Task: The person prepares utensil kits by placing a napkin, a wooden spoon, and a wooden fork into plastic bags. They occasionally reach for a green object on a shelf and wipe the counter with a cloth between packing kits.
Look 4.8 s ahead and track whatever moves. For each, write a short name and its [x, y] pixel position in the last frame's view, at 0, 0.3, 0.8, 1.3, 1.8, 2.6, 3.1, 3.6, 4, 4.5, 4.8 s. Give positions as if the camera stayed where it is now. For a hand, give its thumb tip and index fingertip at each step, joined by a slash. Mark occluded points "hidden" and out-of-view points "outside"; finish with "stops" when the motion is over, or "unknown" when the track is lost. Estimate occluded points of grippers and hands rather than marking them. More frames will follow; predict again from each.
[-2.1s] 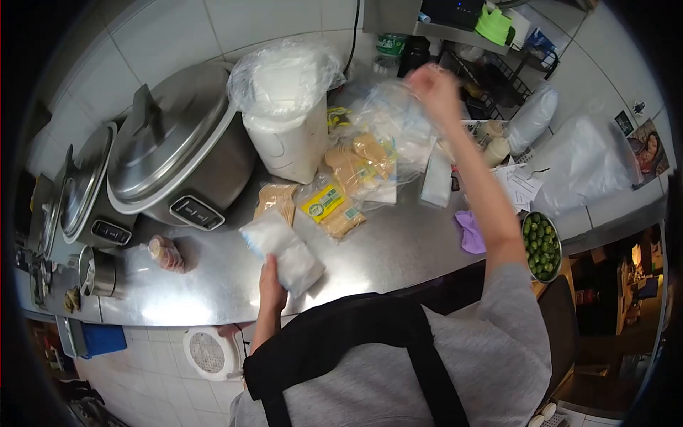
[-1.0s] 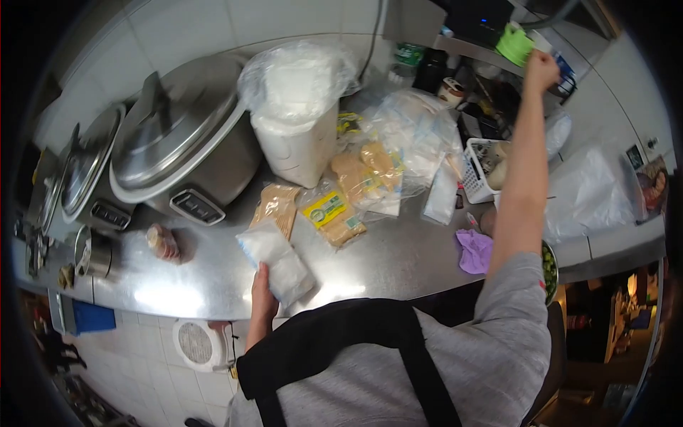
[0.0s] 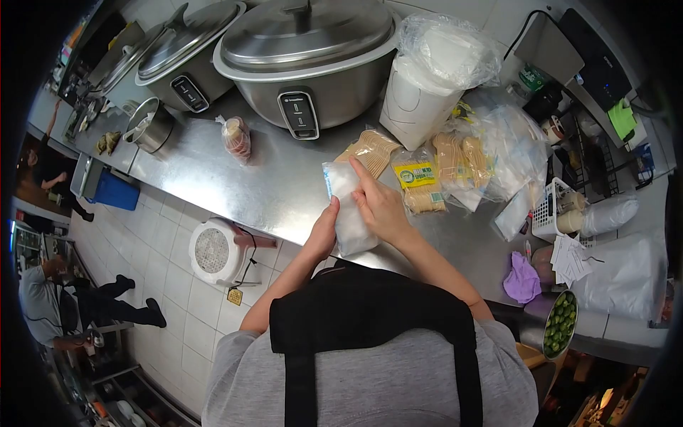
filled folded plastic utensil bag: [349, 208] [361, 205] [381, 213] [520, 144] [521, 138] stops
clear plastic bag with blue print: hidden hidden hidden hidden hidden [418, 219] [395, 211] [367, 207] [329, 219] [350, 204] [323, 172]
left hand: [332, 196]/[350, 199] [340, 196]/[358, 202] [371, 200]/[375, 204] [377, 203]/[384, 197] [379, 215]/[386, 208] [402, 224]/[408, 218] [368, 212]/[379, 218] [336, 203]/[345, 205] [355, 207]/[345, 175] [342, 207]/[346, 193] [276, 174]/[293, 149]
right hand: [355, 196]/[358, 157] [370, 187]/[388, 160] [387, 220]/[392, 216] [515, 169]/[504, 162] [489, 165]/[499, 156] [503, 253]/[516, 245] [516, 250]/[525, 244] [402, 198]/[403, 201] [350, 218]/[364, 218] [359, 190]/[366, 183] [356, 178]/[354, 159]

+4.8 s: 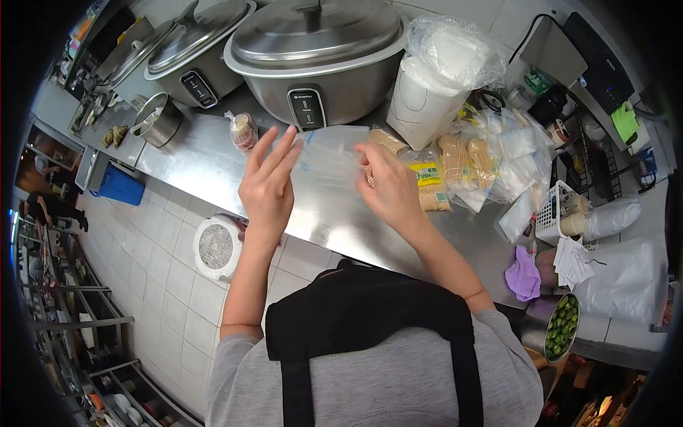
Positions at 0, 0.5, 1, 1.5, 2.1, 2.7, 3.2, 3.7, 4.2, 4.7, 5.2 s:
clear plastic bag with blue print: [331, 165] [334, 186] [342, 183] [337, 181] [331, 182] [330, 182] [328, 184] [324, 183] [334, 190] [341, 195] [335, 200]
white paper napkin: hidden hidden hidden hidden hidden [442, 44] [420, 179] [380, 225] [352, 211] [329, 202] [312, 207]
left hand: [285, 166]/[303, 143] [334, 233]/[347, 218] [355, 227]/[358, 219] [360, 219]/[363, 210] [344, 221]/[347, 211] [339, 221]/[343, 210] [341, 212]/[345, 200] [341, 217]/[354, 199] [357, 224]/[374, 201] [374, 243]/[400, 218] [375, 251]/[396, 230]
right hand: [363, 173]/[362, 154] [379, 211]/[385, 200] [525, 209]/[525, 212] [479, 62]/[481, 56] [466, 52]/[461, 50] [462, 42]/[465, 41] [443, 184]/[441, 172] [397, 241]/[392, 220] [373, 229]/[368, 206] [348, 197]/[338, 189] [326, 209]/[318, 192]

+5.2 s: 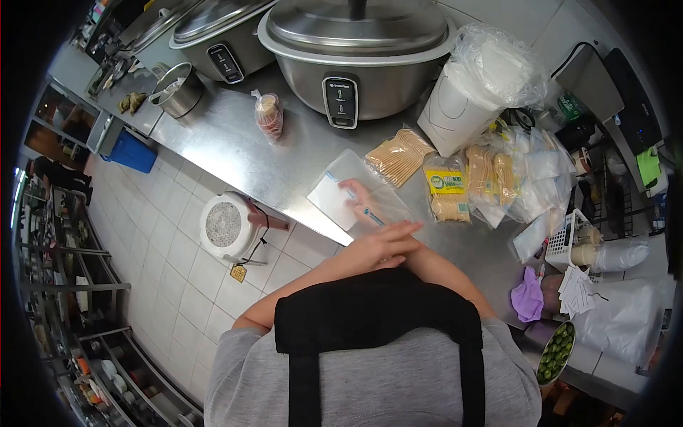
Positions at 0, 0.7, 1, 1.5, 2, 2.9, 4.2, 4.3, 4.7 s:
clear plastic bag with blue print: [357, 196] [369, 208] [370, 206] [372, 199] [367, 193] stops
wooden fork: hidden hidden hidden hidden [452, 225] [387, 189] [387, 205] [384, 207] [375, 204]
wooden spoon: hidden hidden hidden hidden hidden [506, 181] [399, 200] [391, 202] [381, 203]
left hand: [394, 255]/[419, 238] [334, 206]/[338, 199] [338, 205]/[340, 197] [337, 203]/[340, 193] [406, 232]/[416, 222] [396, 210]/[398, 209] [400, 216]/[397, 209] [397, 216]/[395, 210] [392, 218]/[392, 215]
right hand: [345, 204]/[340, 185] [425, 241]/[423, 231] [504, 201]/[506, 198] [493, 197]/[496, 197] [463, 247]/[458, 251] [511, 197]/[512, 198] [405, 233]/[404, 235] [403, 232]/[401, 234] [394, 236]/[388, 227]

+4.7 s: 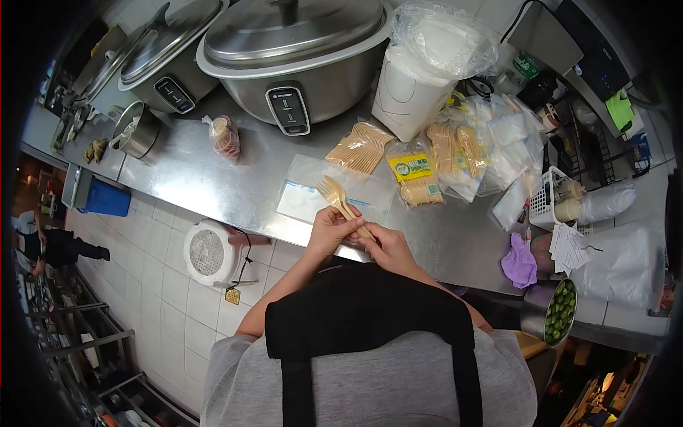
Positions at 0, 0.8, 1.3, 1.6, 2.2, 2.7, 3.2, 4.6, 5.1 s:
clear plastic bag with blue print: [331, 194] [331, 194] [331, 194] [331, 194] [331, 194] [331, 194] [331, 194] [331, 185] [341, 160]
white paper napkin: [301, 202] [301, 202] [301, 202] [301, 202] [301, 202] [301, 202] [301, 202] [301, 202] [312, 164]
wooden fork: [340, 206] [349, 215] [350, 211] [348, 212] [350, 214] [357, 214] [410, 225] [358, 190] hidden
wooden spoon: [346, 204] [348, 211] [351, 210] [346, 209] [354, 210] [357, 211] [410, 224] [358, 189] hidden
left hand: [359, 216]/[360, 213] [359, 218]/[358, 214] [359, 215]/[361, 215] [360, 214]/[363, 213] [360, 213]/[368, 212] [363, 212]/[370, 215] [341, 179]/[346, 173] [351, 158]/[347, 155] [329, 135]/[324, 136]
right hand: [364, 234]/[358, 226] [368, 237]/[364, 224] [371, 237]/[365, 222] [374, 237]/[369, 214] [382, 234]/[374, 217] [390, 232]/[379, 224] [431, 240]/[426, 242] [378, 193]/[374, 196] [382, 181]/[381, 177]

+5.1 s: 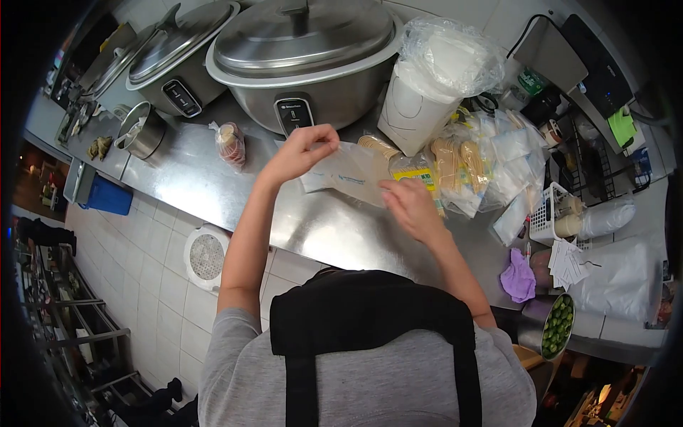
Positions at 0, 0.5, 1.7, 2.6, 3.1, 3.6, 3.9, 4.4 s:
clear plastic bag with blue print: [347, 173] [371, 173] [340, 181] [322, 170] [333, 164] [344, 184] [339, 182] [341, 221]
white paper napkin: [318, 177] hidden hidden [295, 198] hidden hidden hidden [321, 222]
wooden fork: hidden hidden [341, 210] [330, 192] hidden hidden hidden hidden
wooden spoon: hidden hidden [341, 209] [330, 190] hidden hidden hidden hidden
left hand: [336, 149]/[331, 149] [352, 160]/[348, 161] [314, 155]/[312, 160] [291, 150]/[293, 153] [289, 147]/[291, 151] [320, 184]/[317, 177] [286, 190]/[287, 190] [294, 227]/[292, 231]
right hand: [386, 197]/[385, 192] [391, 148]/[390, 130] [386, 203]/[387, 195] [376, 180]/[372, 171] [406, 172]/[407, 161] [370, 167]/[372, 157] [403, 165]/[404, 163] [389, 212]/[392, 216]

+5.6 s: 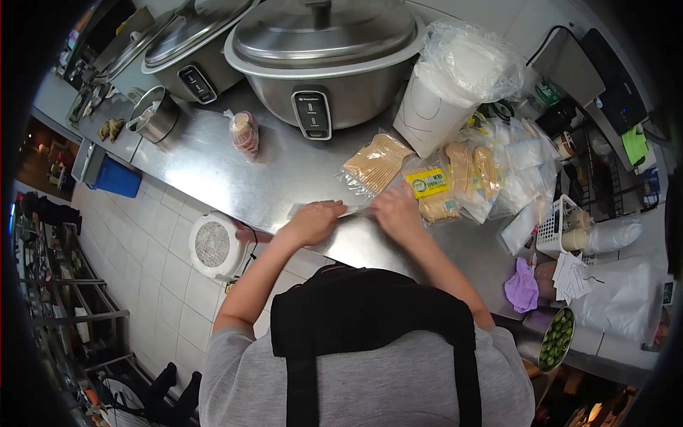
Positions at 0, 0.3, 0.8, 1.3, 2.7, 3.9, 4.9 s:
clear plastic bag with blue print: [344, 213] [349, 206] [348, 202] [348, 209] [345, 187] [333, 205] [351, 215]
white paper napkin: [301, 215] [327, 235] [333, 234] [331, 237] [334, 217] [327, 194] [344, 196]
wooden fork: hidden [337, 239] [346, 238] [343, 245] [346, 219] hidden hidden
wooden spoon: hidden [339, 238] [347, 236] [344, 242] [347, 217] hidden hidden
left hand: [332, 221]/[342, 205] [321, 227]/[324, 230] [325, 222]/[337, 227] [322, 226]/[332, 227] [327, 211]/[338, 211] [338, 239]/[335, 235] [347, 216]/[356, 218]
right hand: [377, 210]/[378, 208] [415, 182]/[411, 181] [389, 167]/[389, 155] [401, 183]/[399, 182] [358, 169]/[355, 165] [357, 227]/[357, 225] [371, 223]/[378, 216]

